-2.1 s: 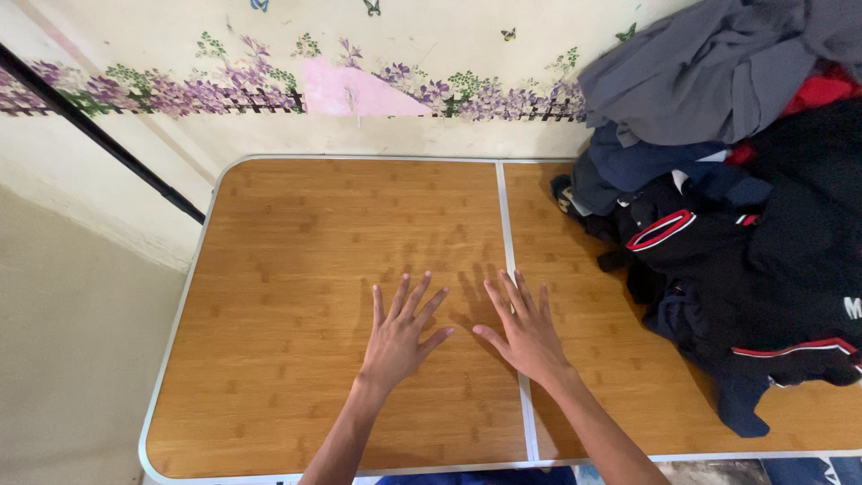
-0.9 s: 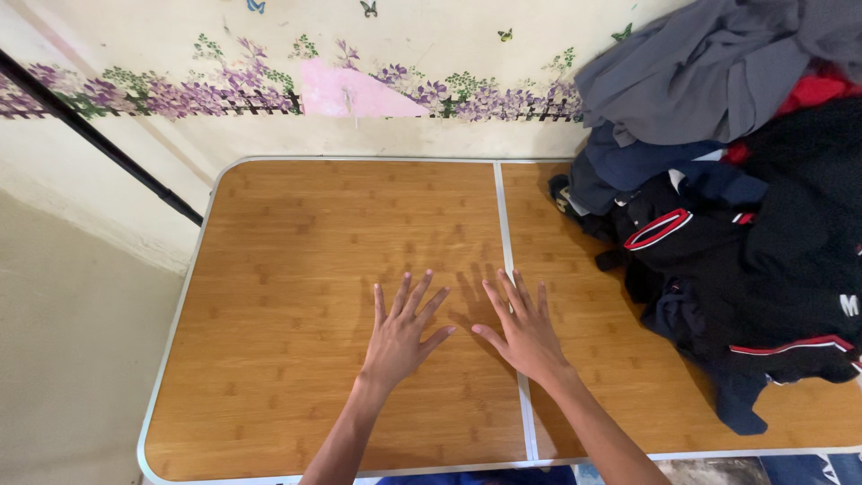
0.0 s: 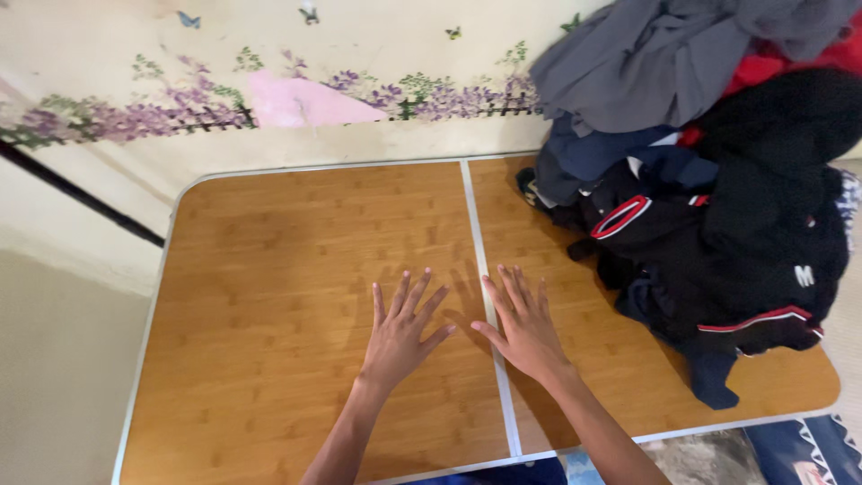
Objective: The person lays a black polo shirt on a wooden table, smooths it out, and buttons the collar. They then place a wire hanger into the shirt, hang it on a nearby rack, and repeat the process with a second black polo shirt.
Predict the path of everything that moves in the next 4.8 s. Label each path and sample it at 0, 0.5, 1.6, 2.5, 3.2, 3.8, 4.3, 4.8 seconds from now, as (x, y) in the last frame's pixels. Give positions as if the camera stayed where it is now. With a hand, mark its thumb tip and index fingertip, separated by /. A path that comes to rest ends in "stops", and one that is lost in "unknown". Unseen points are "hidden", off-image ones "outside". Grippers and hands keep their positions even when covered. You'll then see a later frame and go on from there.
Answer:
black polo shirt with red and white trim: (725, 267) (725, 267) (723, 260) (687, 248) (449, 271) (427, 317) (410, 309) (398, 312)
left hand: (454, 329)/(445, 287) (544, 309)/(547, 261) (674, 240)/(704, 228) (619, 176)/(626, 174) (341, 209)/(352, 206) (440, 343)/(423, 296) (350, 274)/(345, 268) (277, 246)/(278, 255)
right hand: (474, 327)/(487, 277) (561, 304)/(591, 257) (732, 260)/(740, 247) (715, 292)/(727, 253) (530, 282)/(525, 264) (458, 289)/(446, 290) (472, 328)/(467, 297) (500, 324)/(498, 271)

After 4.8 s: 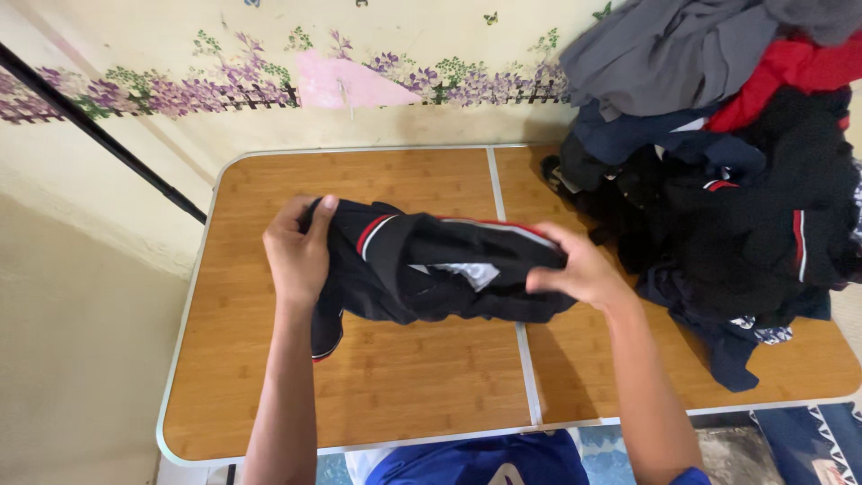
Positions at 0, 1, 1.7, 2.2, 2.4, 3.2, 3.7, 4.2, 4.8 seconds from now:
black polo shirt with red and white trim: (431, 269) (423, 295) (460, 350) (458, 329) (449, 314) (439, 280) (438, 281) (439, 277) (432, 272)
left hand: (330, 196)/(329, 207) (405, 315)/(388, 286) (370, 274)/(355, 274) (341, 239)/(327, 247) (343, 212)/(329, 214) (371, 210)/(367, 190) (398, 216)/(379, 215) (405, 178)/(401, 180) (340, 263)/(304, 240)
right hand: (525, 287)/(524, 241) (503, 301)/(494, 285) (551, 283)/(549, 260) (553, 230)/(556, 223) (539, 212)/(543, 206) (497, 210)/(485, 188) (482, 196)/(476, 185) (469, 176)/(465, 168) (395, 216)/(390, 198)

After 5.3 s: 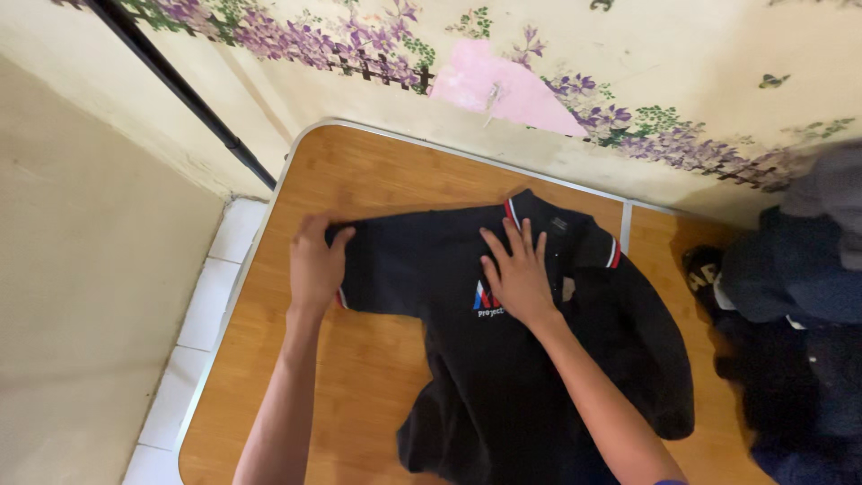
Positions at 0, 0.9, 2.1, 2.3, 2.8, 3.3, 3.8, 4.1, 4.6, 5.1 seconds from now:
black polo shirt with red and white trim: (528, 344) (524, 328) (539, 356) (533, 355) (536, 363) (536, 367) (528, 389) (526, 398) (517, 374) (514, 360)
left hand: (351, 227)/(339, 215) (354, 253)/(322, 230) (427, 423)/(419, 411) (425, 434)/(404, 411) (389, 450)/(389, 450) (414, 477)/(406, 456) outside/(371, 456) (415, 466)/(401, 443) (477, 349)/(464, 311) (597, 306)/(571, 290)
right hand: (484, 260)/(485, 231) (437, 250)/(444, 214) (475, 352)/(484, 313) (481, 361)/(491, 324) (495, 339)/(505, 303) (498, 361)/(508, 320) (500, 384)/(515, 343) (507, 396)/(524, 357) (603, 366)/(610, 354) (654, 336)/(680, 321)

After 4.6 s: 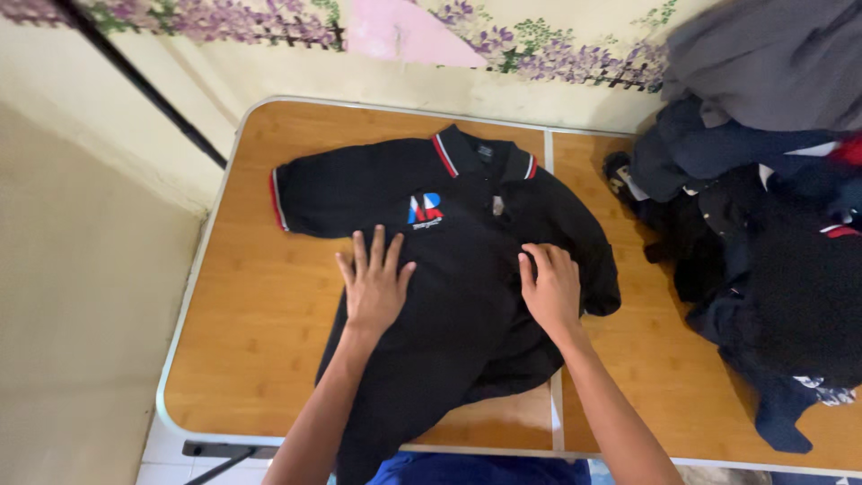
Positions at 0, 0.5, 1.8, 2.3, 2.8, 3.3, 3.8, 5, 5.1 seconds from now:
black polo shirt with red and white trim: (451, 280) (446, 269) (457, 260) (458, 259) stops
left hand: (414, 266)/(397, 236) (503, 203)/(482, 196) (548, 237)/(545, 199) (607, 305)/(602, 276) (584, 282)/(585, 273) (578, 278)/(576, 271) (634, 285)/(615, 274) (618, 261)/(611, 258) (607, 242)/(588, 230)
right hand: (521, 256)/(526, 246) (566, 228)/(583, 209) (634, 248)/(624, 262) (637, 267)/(621, 257) (622, 265)/(619, 254) (618, 275)/(626, 265) (662, 269)/(665, 253) (670, 259)/(670, 254) (654, 257)/(667, 253)

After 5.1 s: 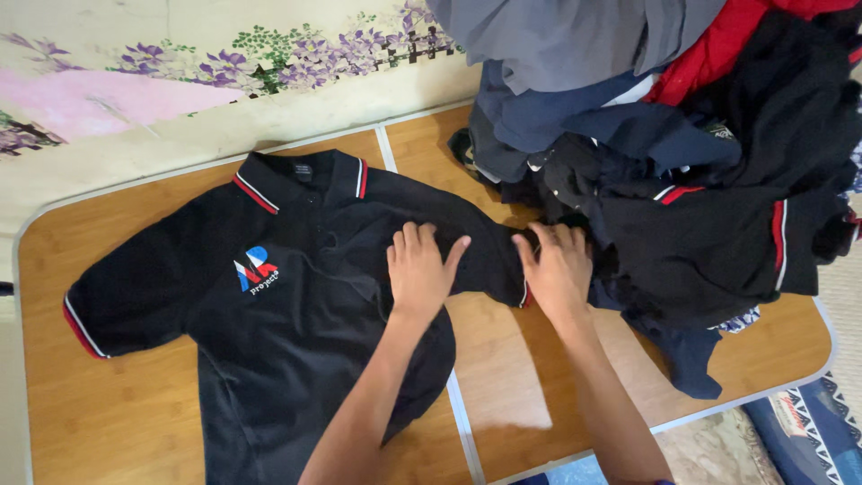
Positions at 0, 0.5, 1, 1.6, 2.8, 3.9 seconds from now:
black polo shirt with red and white trim: (317, 317) (319, 314) (321, 314) (311, 312) (324, 331) (326, 370)
left hand: (464, 244)/(442, 237) (449, 259)/(435, 251) (491, 278)/(480, 238) (444, 328)/(423, 280) (338, 402)/(327, 396) outside
right hand: (521, 239)/(534, 229) (518, 243)/(526, 236) (533, 257)/(557, 238) (492, 287)/(499, 274) (435, 345)/(423, 337) (452, 395)/(473, 369)

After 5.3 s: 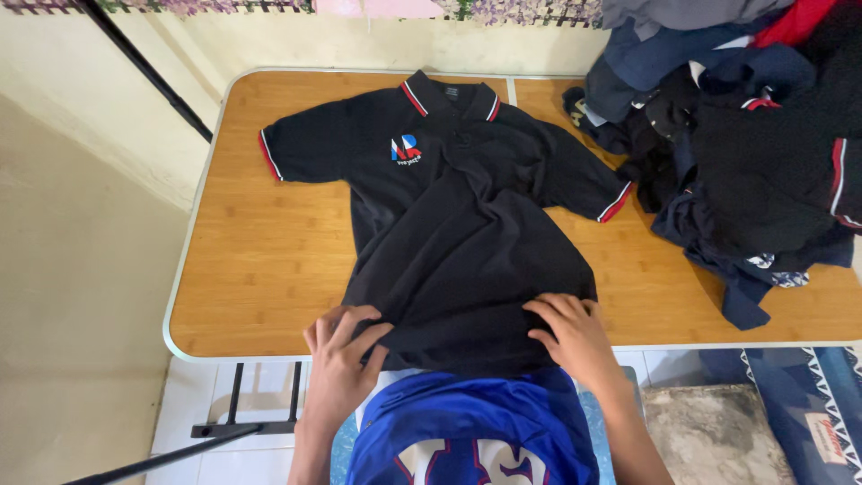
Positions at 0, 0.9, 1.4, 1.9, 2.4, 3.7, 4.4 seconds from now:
black polo shirt with red and white trim: (458, 226) (457, 236) (449, 233) (445, 231) stops
left hand: (383, 349)/(388, 331) (359, 266)/(342, 260) (330, 263)/(320, 271) (338, 286)/(321, 296) (315, 339)/(295, 327) (326, 363)/(321, 357) (307, 296)/(306, 294)
right hand: (532, 330)/(534, 313) (534, 271)/(537, 265) (438, 253)/(444, 237) (410, 247)/(420, 220) (423, 261)/(430, 233) (444, 354)/(452, 350) (408, 271)/(411, 258)

